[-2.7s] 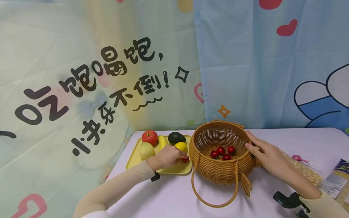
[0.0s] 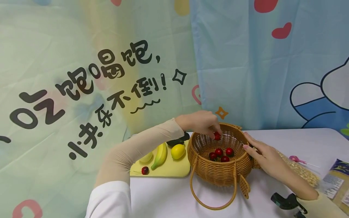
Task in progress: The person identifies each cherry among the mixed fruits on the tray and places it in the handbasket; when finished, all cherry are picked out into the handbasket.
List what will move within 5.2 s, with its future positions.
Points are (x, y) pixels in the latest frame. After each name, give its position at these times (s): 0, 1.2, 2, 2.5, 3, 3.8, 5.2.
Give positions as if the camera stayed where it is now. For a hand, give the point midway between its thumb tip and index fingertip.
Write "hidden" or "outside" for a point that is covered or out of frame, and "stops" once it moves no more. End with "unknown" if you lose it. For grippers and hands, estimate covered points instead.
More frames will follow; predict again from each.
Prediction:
red cherry: (217, 136) hidden hidden (224, 153) stops
left hand: (222, 137) (229, 154) (230, 152) (231, 148) (230, 138) (192, 138) (152, 171)

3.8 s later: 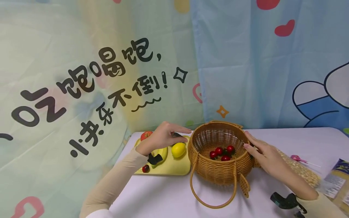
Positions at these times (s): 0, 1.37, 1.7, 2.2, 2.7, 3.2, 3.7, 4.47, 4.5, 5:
dark red cherry: (146, 169) (144, 168) (143, 169) (142, 169) (143, 165) (153, 154) (189, 140) hidden hidden hidden
left hand: (193, 137) (153, 169) (149, 169) (150, 168) (151, 165) (161, 155) (194, 141) (220, 138) (221, 138) (217, 146)

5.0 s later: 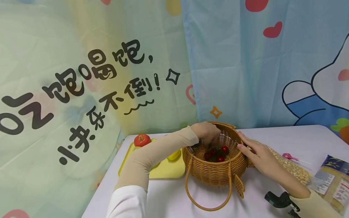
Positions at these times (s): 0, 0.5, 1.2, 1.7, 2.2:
left hand: (211, 147) (212, 148) (215, 147) (222, 138) (190, 137)

